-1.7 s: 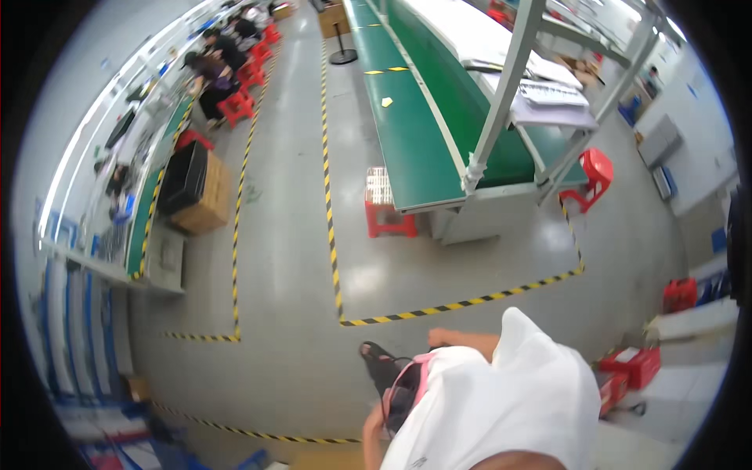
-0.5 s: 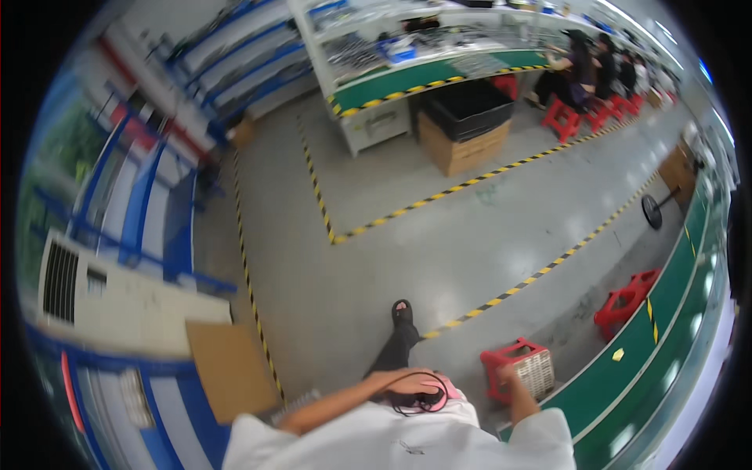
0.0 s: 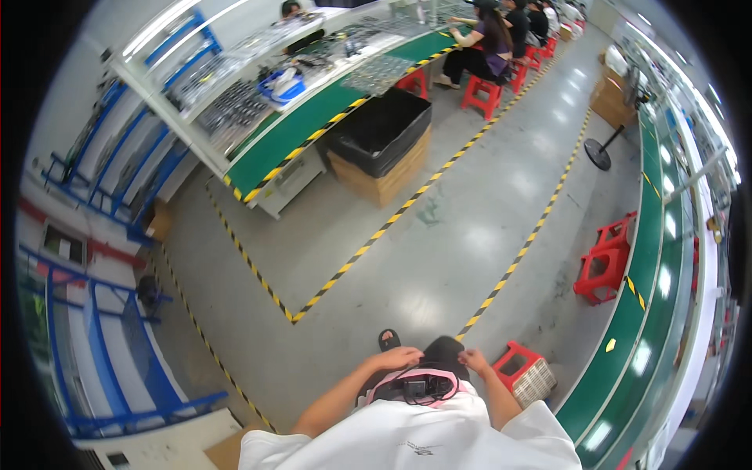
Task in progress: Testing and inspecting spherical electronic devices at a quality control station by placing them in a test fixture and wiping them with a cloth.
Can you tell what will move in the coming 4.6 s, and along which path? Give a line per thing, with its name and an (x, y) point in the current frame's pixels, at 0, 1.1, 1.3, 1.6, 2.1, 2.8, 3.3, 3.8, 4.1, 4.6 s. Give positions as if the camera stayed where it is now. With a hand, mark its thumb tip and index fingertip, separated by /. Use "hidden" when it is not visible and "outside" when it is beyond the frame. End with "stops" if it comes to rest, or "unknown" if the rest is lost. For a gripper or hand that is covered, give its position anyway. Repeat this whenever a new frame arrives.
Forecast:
left hand: (418, 356)/(420, 357) (414, 159)/(413, 165) (423, 132)/(420, 138) (470, 85)/(468, 90) (535, 67)/(535, 75) (566, 59)/(564, 63) (573, 53)/(571, 57) (596, 63)/(594, 66) (609, 73)/(607, 76) (629, 77)/(628, 80)
right hand: (462, 351)/(460, 354) (494, 158)/(492, 163) (496, 165)/(494, 171) (515, 145)/(513, 150) (565, 112)/(563, 114) (581, 101)/(579, 102) (599, 78)/(597, 78) (615, 92)/(614, 92) (642, 107)/(646, 108) (645, 105)/(649, 110)

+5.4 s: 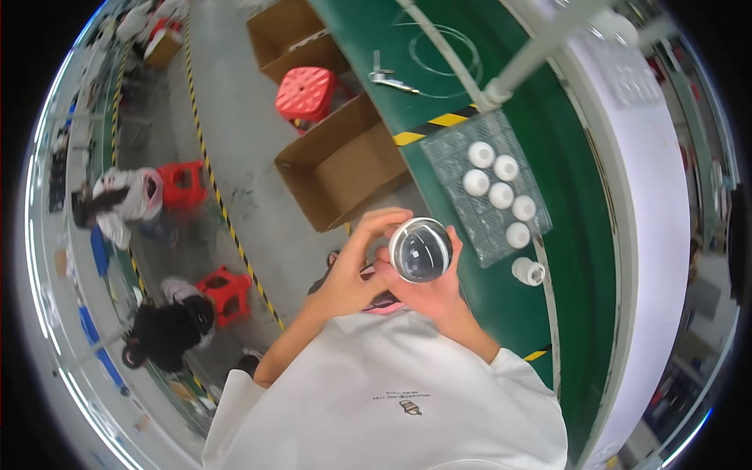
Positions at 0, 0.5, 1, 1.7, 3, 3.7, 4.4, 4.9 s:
white spherical device with clear dome: (421, 249) (210, 295) (160, 276) (146, 120) (248, 145) (308, 72) (333, 35) (334, 26)
left hand: (401, 266)/(400, 214) (206, 322)/(187, 285) (160, 291)/(145, 259) (167, 128)/(175, 127) (254, 130)/(272, 127) (289, 76)/(329, 44) (324, 33)/outside (322, 26)/outside
right hand: (457, 223)/(390, 232) (218, 274)/(201, 296) (164, 251)/(154, 276) (156, 106)/(141, 117) (268, 153)/(247, 126) (335, 80)/(319, 65) (369, 35)/(335, 42) (372, 23)/(337, 30)

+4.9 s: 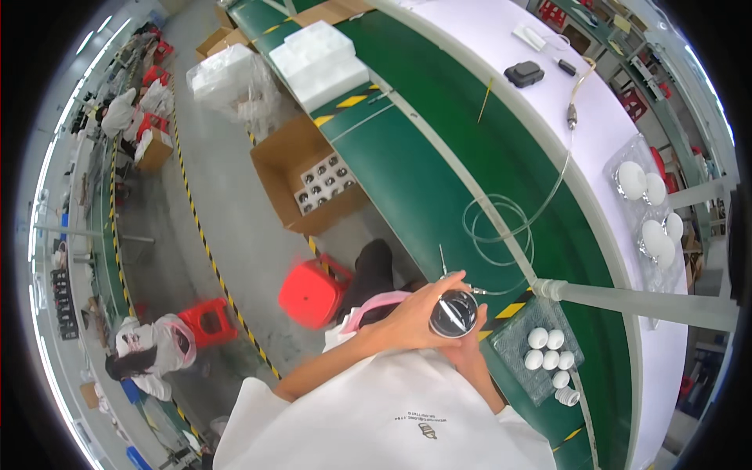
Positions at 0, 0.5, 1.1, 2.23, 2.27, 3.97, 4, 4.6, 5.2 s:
white spherical device with clear dome: (452, 313) (390, 270) (343, 216) (356, 232) (361, 234) (417, 209) (417, 206) (416, 170) (418, 158)
left hand: (456, 342)/(463, 270) (401, 306)/(400, 224) (332, 253)/(363, 168) (340, 256)/(372, 195) (343, 245)/(371, 190) (401, 192)/(430, 167) (396, 188)/(428, 165) (394, 197)/(441, 125) (397, 187)/(441, 117)
right hand: (488, 302)/(441, 293) (412, 263)/(379, 259) (387, 226)/(349, 205) (396, 231)/(357, 217) (399, 232)/(361, 220) (449, 229)/(423, 192) (450, 227)/(423, 189) (453, 190)/(409, 163) (450, 173)/(412, 154)

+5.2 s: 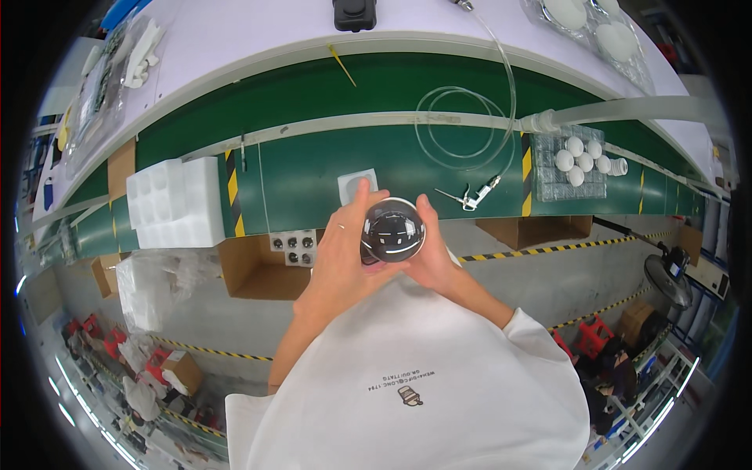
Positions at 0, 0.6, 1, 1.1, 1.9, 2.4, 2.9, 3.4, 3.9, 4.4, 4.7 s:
white spherical device with clear dome: (392, 230) (389, 230) (388, 232) (389, 233) (353, 188) (362, 192) (359, 186) (323, 169) stops
white spherical device with clear dome: (564, 160) (564, 160) (564, 160) (564, 160) (564, 160) (564, 160) (564, 160) (564, 160) (561, 159) (525, 200) (490, 224)
square white foam holder: (357, 187) (357, 187) (357, 187) (357, 187) (357, 187) (371, 195) (364, 188) (324, 169) stops
left hand: (406, 264)/(364, 178) (400, 264)/(371, 179) (398, 265)/(372, 183) (399, 266)/(372, 183) (352, 203)/(356, 157) (352, 201)/(382, 171) (352, 192)/(369, 156) (304, 173)/(279, 155) (316, 225)/(304, 217) (204, 228)/(194, 224) (180, 204)/(175, 208)
right hand: (420, 193)/(369, 214) (419, 194)/(366, 210) (418, 195)/(366, 211) (417, 195)/(366, 212) (456, 206)/(452, 209) (431, 249)/(431, 250) (436, 248)/(436, 245) (554, 171)/(563, 170) (554, 162)/(571, 153) (538, 203)/(523, 195) (508, 235)/(485, 207)

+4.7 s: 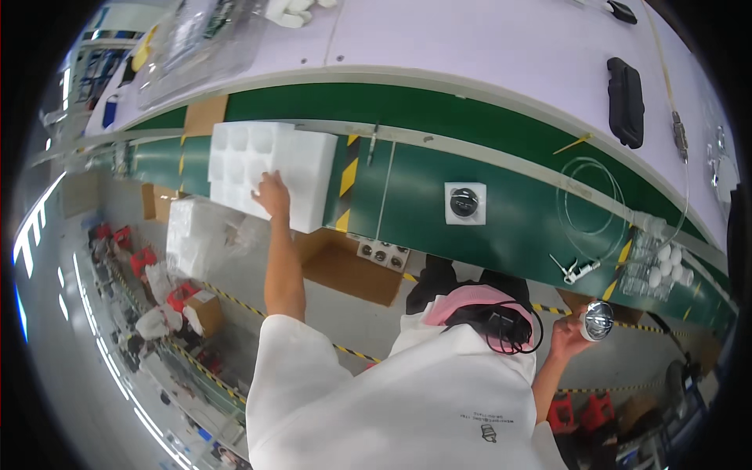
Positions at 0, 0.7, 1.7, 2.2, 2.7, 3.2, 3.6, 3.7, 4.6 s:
white spherical device with clear dome: (597, 321) (576, 323) (634, 364) (633, 376) (622, 368) (627, 358) (630, 355) (629, 355) (623, 356)
square white foam holder: hidden (427, 219) (529, 241) (528, 239) (524, 233) (526, 227) (585, 266) stops
left hand: (277, 173)/(268, 175) (403, 223)/(403, 222) (507, 253)/(513, 225) (520, 254)/(518, 221) (520, 250)/(507, 219) (517, 247)/(502, 223) (564, 260)/(560, 240) (590, 311)/(595, 280) (597, 365)/(638, 328)
right hand: (601, 330)/(595, 300) (600, 339)/(573, 282) (645, 362)/(610, 324) (642, 372)/(609, 341) (620, 380)/(593, 333) (638, 348)/(597, 324) (640, 349)/(600, 318) (641, 349)/(599, 317) (626, 340)/(596, 307)

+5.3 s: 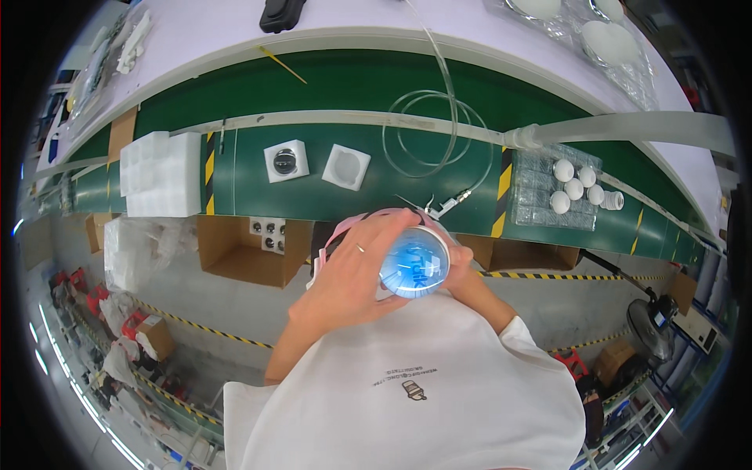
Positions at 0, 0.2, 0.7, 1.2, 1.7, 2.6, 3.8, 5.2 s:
white spherical device with clear dome: (415, 262) (416, 262) (414, 259) (414, 261) (412, 258) (399, 246) (350, 169) (347, 172)
white spherical device with clear dome: (560, 202) (560, 202) (560, 202) (560, 202) (560, 202) (560, 202) (561, 202) (396, 197)
left hand: (409, 290)/(410, 211) (409, 291)/(414, 214) (411, 286)/(417, 222) (409, 288)/(416, 225) (408, 286)/(413, 218) (400, 280)/(398, 195) (347, 184)/(348, 136) (178, 209)/(175, 203)
right hand: (455, 251)/(388, 229) (457, 251)/(391, 226) (460, 249)/(390, 230) (457, 251)/(387, 228) (451, 244)/(384, 227) (434, 237)/(376, 219) (560, 201)/(571, 212) (442, 202)/(428, 171)

